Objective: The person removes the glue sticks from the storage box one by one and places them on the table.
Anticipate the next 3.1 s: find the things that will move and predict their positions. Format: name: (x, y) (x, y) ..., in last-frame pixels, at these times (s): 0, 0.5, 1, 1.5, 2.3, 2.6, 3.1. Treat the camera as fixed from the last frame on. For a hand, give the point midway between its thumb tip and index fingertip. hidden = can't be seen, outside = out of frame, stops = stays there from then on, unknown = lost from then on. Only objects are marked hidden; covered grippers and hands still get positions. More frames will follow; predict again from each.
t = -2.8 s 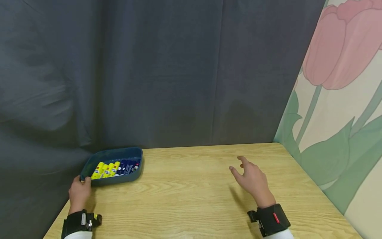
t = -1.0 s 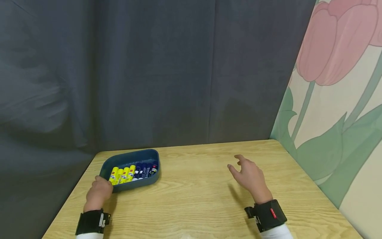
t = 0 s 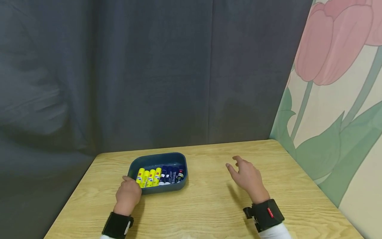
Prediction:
left hand: (133, 182) (133, 181) (133, 181) (133, 180) (134, 181) (133, 176) (135, 172)
right hand: (234, 162) (221, 163) (206, 161) (193, 163) (189, 163) stops

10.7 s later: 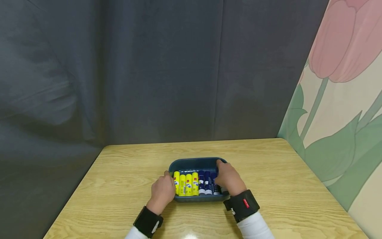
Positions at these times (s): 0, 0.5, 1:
dark blue glue stick: (216, 182) (224, 178) (233, 173)
right hand: (221, 171) (223, 168) (233, 165)

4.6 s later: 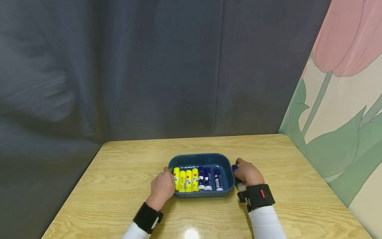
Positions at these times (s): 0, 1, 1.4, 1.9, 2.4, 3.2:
right hand: (240, 169) (241, 169) (241, 169) (242, 168) (242, 162) (227, 164)

